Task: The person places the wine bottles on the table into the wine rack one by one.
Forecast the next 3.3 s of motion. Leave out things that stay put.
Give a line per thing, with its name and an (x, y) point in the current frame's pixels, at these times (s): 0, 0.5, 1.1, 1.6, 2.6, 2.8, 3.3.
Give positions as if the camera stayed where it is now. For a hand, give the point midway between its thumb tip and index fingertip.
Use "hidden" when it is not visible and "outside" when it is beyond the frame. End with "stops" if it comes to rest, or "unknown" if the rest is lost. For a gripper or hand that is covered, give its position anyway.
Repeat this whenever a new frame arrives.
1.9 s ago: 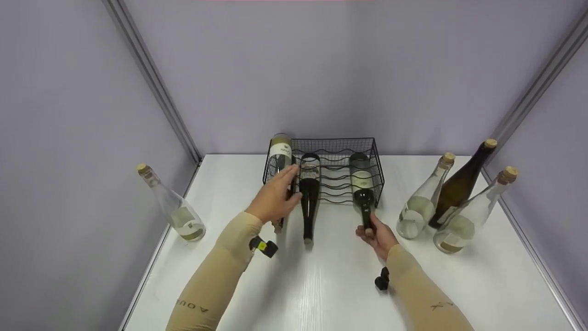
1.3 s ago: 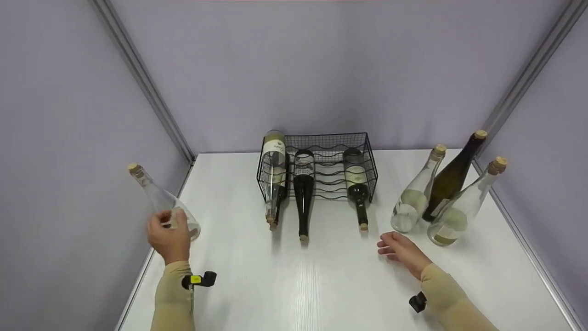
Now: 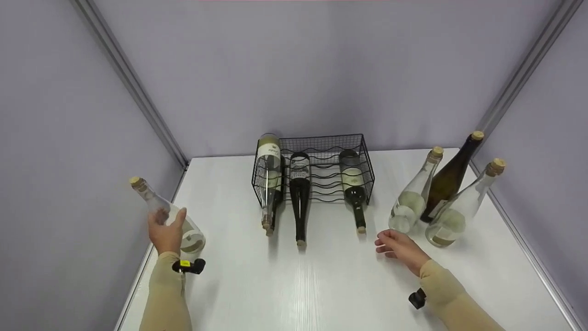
clear corked wine bottle with white and green label: (174, 222) (209, 226) (231, 233) (233, 208) (301, 210) (301, 212) (319, 188)
left hand: (173, 207) (212, 217) (236, 222) (237, 209) (313, 220) (315, 221) (303, 184)
right hand: (378, 236) (368, 231) (364, 230) (368, 221) (321, 226) (319, 227) (331, 206)

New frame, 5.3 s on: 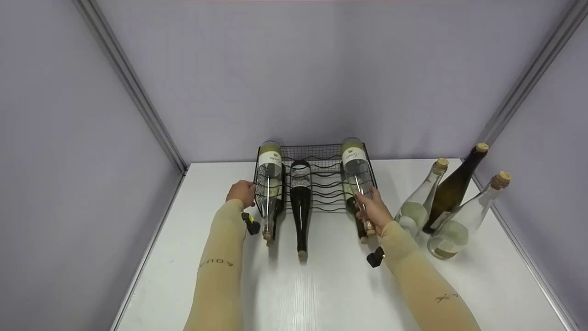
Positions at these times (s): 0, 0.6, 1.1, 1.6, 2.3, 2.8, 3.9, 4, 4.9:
clear corked wine bottle with white and green label: (419, 205) (419, 205) (419, 205) (416, 206) (417, 204) (416, 203) (387, 186) (378, 189) (344, 241)
left hand: (255, 187) (253, 186) (244, 229) (280, 262) (282, 265) (284, 270) (284, 231) (285, 228) (314, 251)
right hand: (363, 189) (368, 198) (413, 227) (414, 215) (407, 219) (405, 219) (397, 213) (393, 215) (367, 237)

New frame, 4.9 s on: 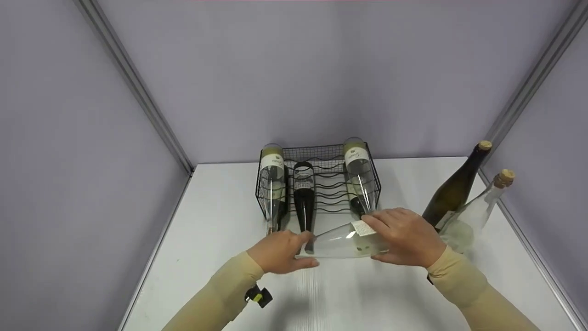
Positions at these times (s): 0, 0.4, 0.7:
clear corked wine bottle with white and green label: (343, 242) (344, 238) (339, 227)
right hand: (367, 237) (365, 232) (364, 216)

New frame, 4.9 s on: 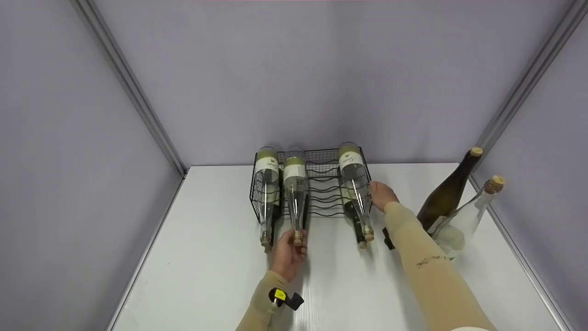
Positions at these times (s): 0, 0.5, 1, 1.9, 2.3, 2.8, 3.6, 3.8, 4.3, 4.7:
clear corked wine bottle with white and green label: (461, 222) (461, 222) (461, 222) (461, 222) (458, 226) (448, 228) (428, 225) (425, 224) (418, 209) (391, 210)
left hand: (298, 231) (295, 232) (295, 236) (234, 249) (221, 245) (224, 243) (225, 237) (225, 234) (241, 211) (269, 195)
right hand: (370, 183) (369, 184) (373, 183) (495, 187) (459, 202) (443, 214) (415, 233) (414, 232) (410, 216) (384, 217)

